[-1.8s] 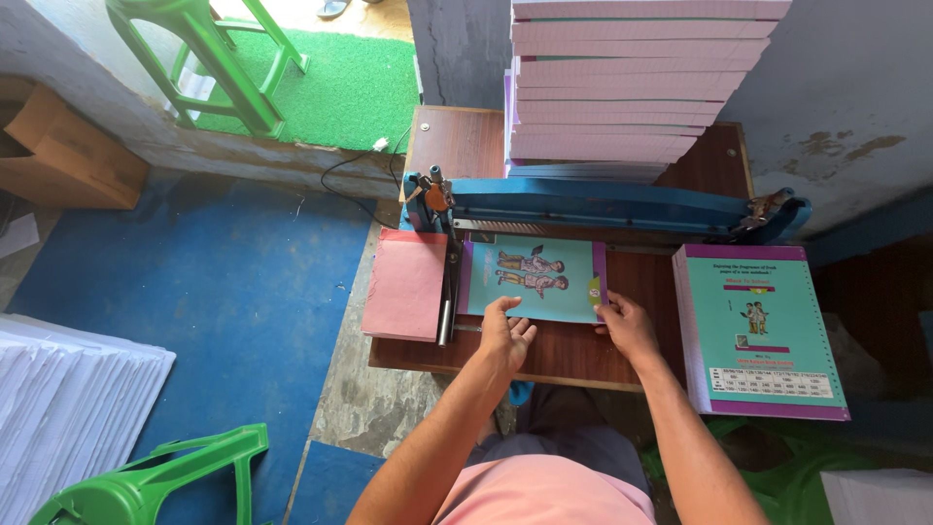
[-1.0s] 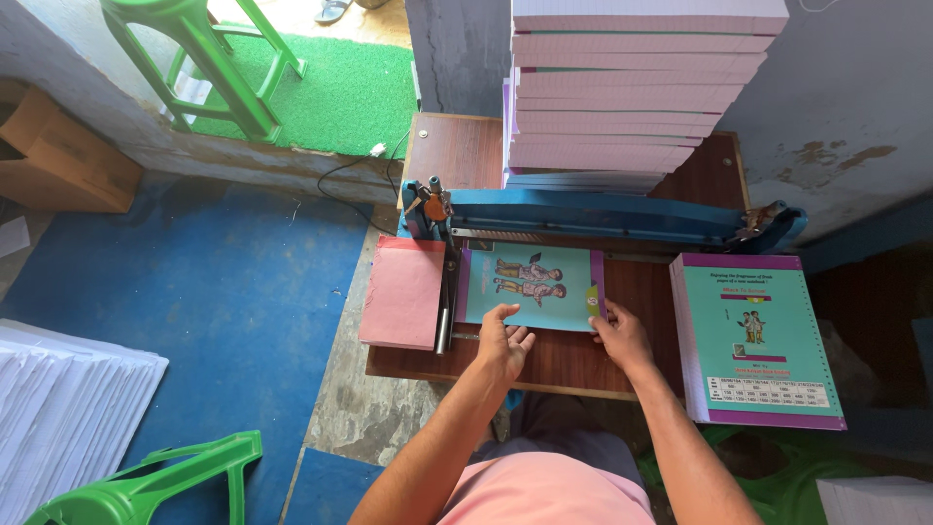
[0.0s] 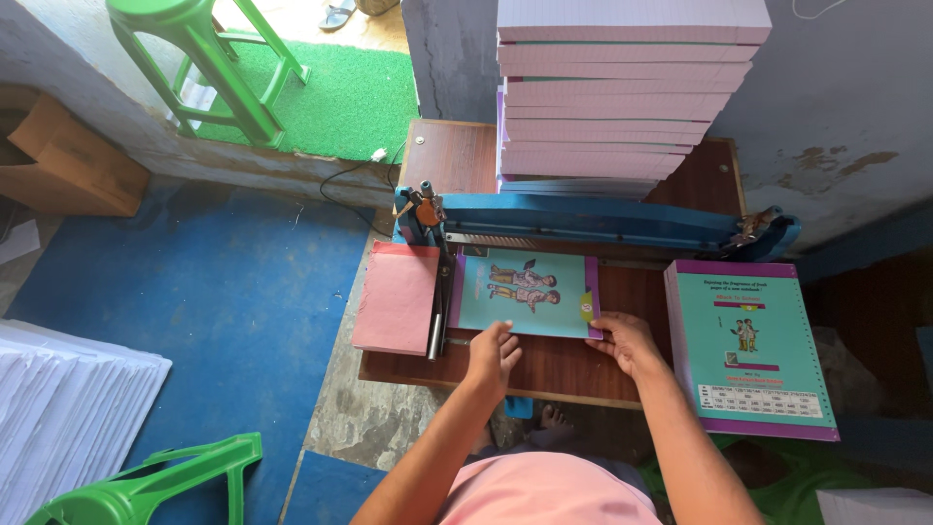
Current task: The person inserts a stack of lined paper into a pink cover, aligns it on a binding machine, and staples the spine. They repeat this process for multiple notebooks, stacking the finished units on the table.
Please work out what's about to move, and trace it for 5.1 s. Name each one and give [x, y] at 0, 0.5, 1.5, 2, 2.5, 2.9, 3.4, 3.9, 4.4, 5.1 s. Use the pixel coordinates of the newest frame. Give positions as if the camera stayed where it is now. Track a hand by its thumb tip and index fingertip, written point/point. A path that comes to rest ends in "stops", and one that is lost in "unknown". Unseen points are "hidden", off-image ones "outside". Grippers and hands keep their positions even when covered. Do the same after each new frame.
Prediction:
lined paper bundle with teal cover: [525, 293] [533, 297] [593, 262] [657, 318] [757, 348] [766, 344] [762, 343] [765, 342] [766, 342] [780, 330]
left hand: [509, 326]/[508, 326] [518, 346]/[529, 312] [532, 270]/[536, 266] [595, 311]/[595, 308] [690, 339]/[685, 341] [696, 338]/[689, 334] [698, 337]/[684, 324] [730, 336]/[701, 321] [720, 327]/[694, 323] [633, 285]/[622, 281]
right hand: [594, 319]/[592, 315] [600, 329]/[596, 326] [622, 287]/[617, 277] [701, 326]/[698, 316] [795, 355]/[797, 346] [799, 351]/[803, 339] [793, 350]/[806, 340] [820, 321]/[802, 338] [823, 314]/[816, 331] [747, 57]/[761, 43]

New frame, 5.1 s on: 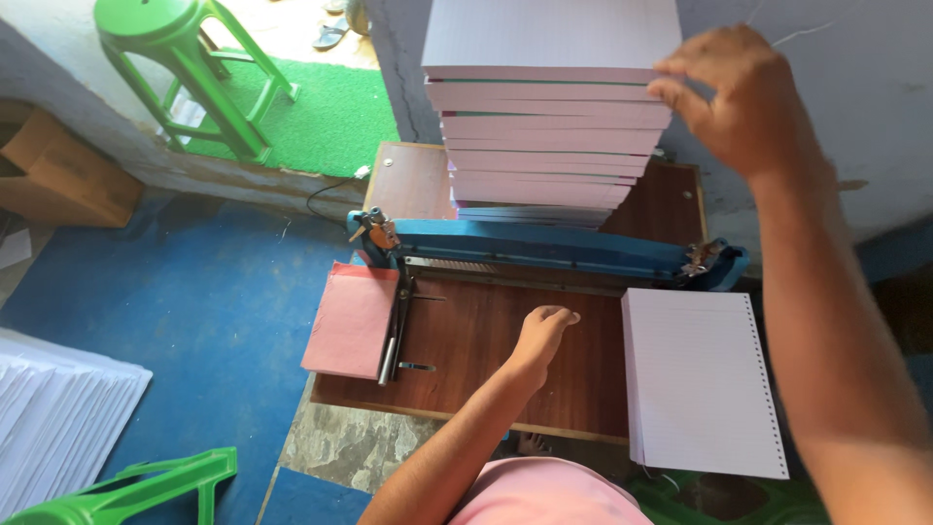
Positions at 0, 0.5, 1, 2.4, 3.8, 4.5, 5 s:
bundle of lined paper: [551, 29] [546, 14] [549, 8] [561, 58] [507, 220] [490, 331] [497, 321]
left hand: [573, 318]/[568, 312] [545, 320]/[542, 315] [538, 318]/[537, 315] [530, 89]/[551, 111] [443, 265]/[448, 259] [449, 355]/[457, 358] [457, 341]/[468, 342]
right hand: [657, 92]/[670, 78] [637, 60]/[639, 50] [643, 59]/[648, 39] [635, 135]/[649, 118] [587, 280]/[579, 262] [558, 360]/[550, 350] [569, 346]/[565, 346]

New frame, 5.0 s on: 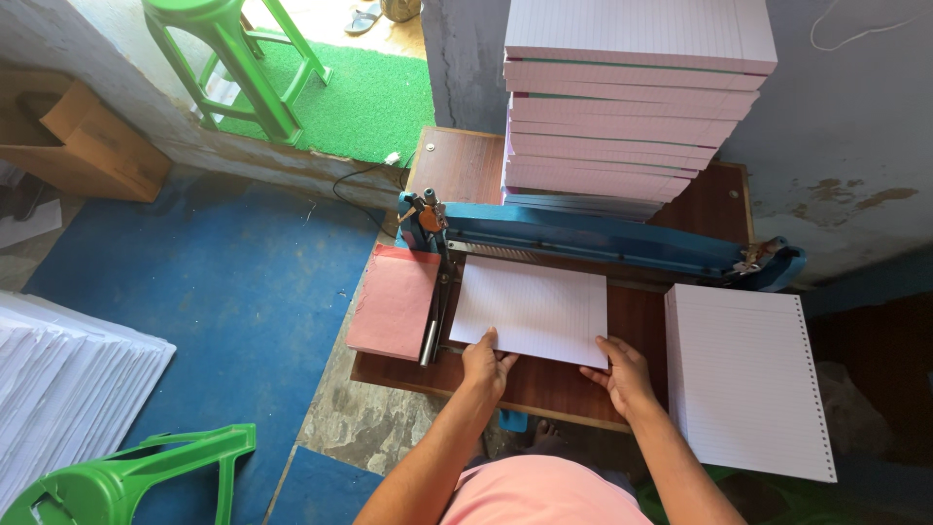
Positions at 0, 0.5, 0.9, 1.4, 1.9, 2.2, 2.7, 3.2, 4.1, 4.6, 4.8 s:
bundle of lined paper: [531, 311] [525, 305] [527, 302] [527, 303] [527, 306] [528, 309] [525, 313] [524, 313] [513, 319] stops
left hand: [490, 329]/[499, 329] [485, 318]/[492, 320] [489, 324]/[487, 325] [495, 335]/[489, 338] [494, 339]/[494, 339] [492, 343]/[493, 340] [490, 346]/[491, 343] [488, 345]/[487, 344] [477, 366]/[480, 359] [500, 370]/[513, 342] [503, 357]/[513, 339]
right hand: [600, 339]/[595, 339] [594, 339]/[592, 336] [597, 336]/[594, 334] [598, 337]/[601, 328] [590, 336]/[603, 329] [590, 333]/[603, 332] [588, 336]/[603, 335] [587, 337]/[599, 337] [579, 358]/[580, 356] [583, 367]/[584, 365] [590, 356]/[588, 355]

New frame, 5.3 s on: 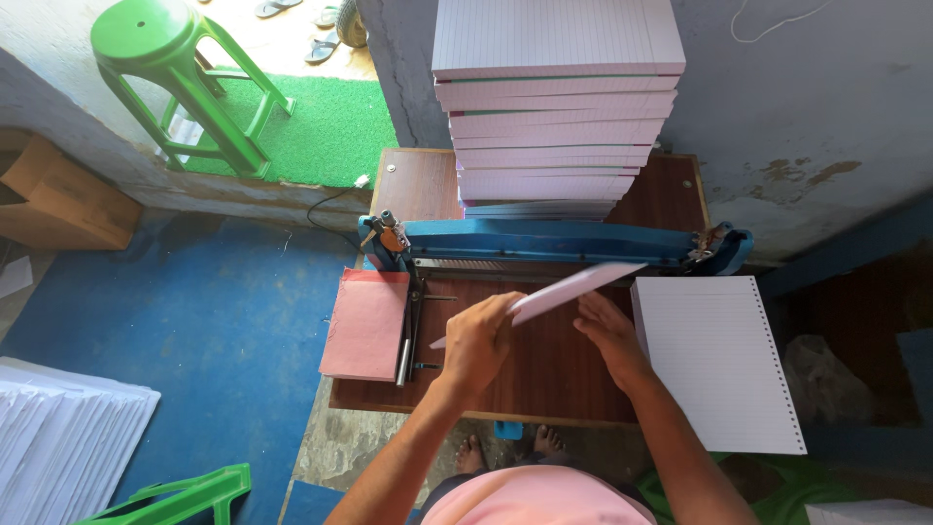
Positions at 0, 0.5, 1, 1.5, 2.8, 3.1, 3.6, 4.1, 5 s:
bundle of lined paper: [547, 299] [572, 304] [696, 366] [706, 378] [704, 380] [701, 378] [705, 367] stops
left hand: [508, 317]/[520, 294] [525, 303]/[530, 298] [622, 357]/[621, 355] [630, 361]/[624, 360] [646, 368]/[616, 341] [638, 361]/[617, 345] [583, 342]/[574, 335] [551, 316]/[553, 314] [550, 326]/[552, 325]
right hand: [580, 318]/[584, 291] [611, 326]/[611, 312] [726, 377]/[731, 363] [733, 390]/[742, 377] [716, 358]/[702, 382] [722, 353]/[718, 373] [700, 274]/[720, 258] [656, 110]/[670, 99] [651, 61]/[651, 53]

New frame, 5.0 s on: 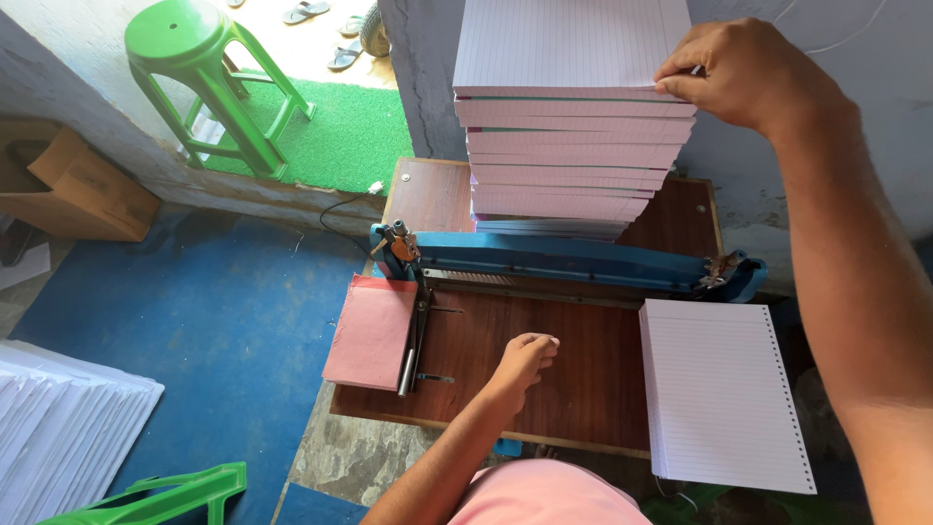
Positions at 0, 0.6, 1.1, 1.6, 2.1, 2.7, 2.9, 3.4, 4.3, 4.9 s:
bundle of lined paper: [571, 41] [575, 40] [576, 36] [576, 36] [580, 48] [580, 51] [581, 64] [581, 79] [525, 255] [509, 354]
left hand: [553, 341]/[555, 340] [551, 342]/[553, 341] [550, 343]/[551, 343] [548, 338]/[550, 337] [570, 196]/[582, 198] [576, 83]/[592, 114] [558, 89]/[576, 118] [554, 109]/[568, 129] [468, 304]/[477, 296] [472, 381]/[482, 385]
right hand: [664, 84]/[665, 76] [668, 94]/[672, 80] [673, 94]/[675, 73] [678, 68]/[684, 73] [682, 99]/[699, 100] [694, 97]/[683, 117] [690, 115]/[680, 133] [695, 117]/[676, 129] [605, 307]/[588, 304] [577, 382]/[564, 381]

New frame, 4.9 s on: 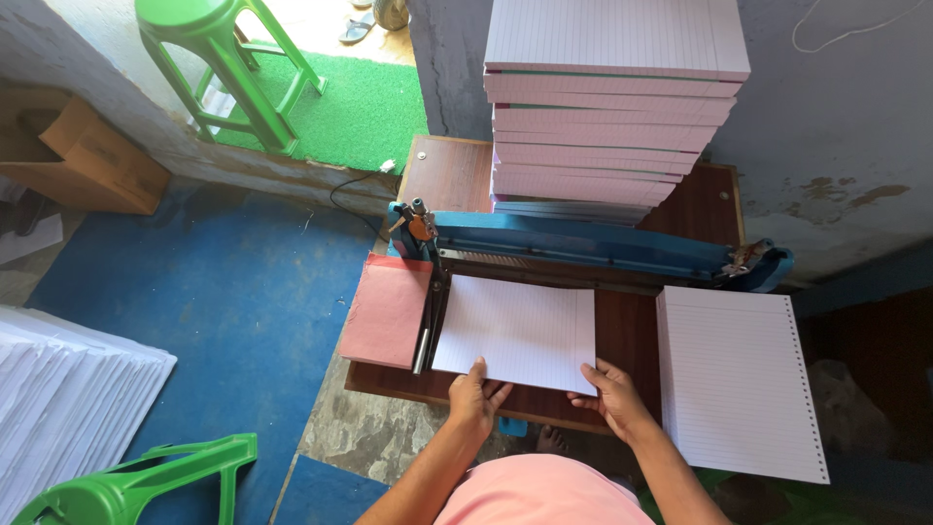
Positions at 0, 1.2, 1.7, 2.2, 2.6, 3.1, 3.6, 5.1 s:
bundle of lined paper: [518, 334] [514, 312] [504, 305] [506, 302] [516, 308] [527, 313] [529, 315] [515, 318]
left hand: [480, 360]/[489, 364] [476, 329]/[483, 332] [469, 322]/[464, 328] [467, 325]/[465, 331] [476, 342]/[480, 339] [482, 352]/[490, 347] [485, 352]/[492, 348] [469, 357]/[477, 354]
right hand: [584, 364]/[571, 363] [576, 334]/[577, 334] [555, 362]/[565, 321] [558, 354]/[576, 317] [567, 362]/[586, 324] [578, 367]/[597, 325] [580, 369]/[599, 328] [580, 343]/[576, 347]

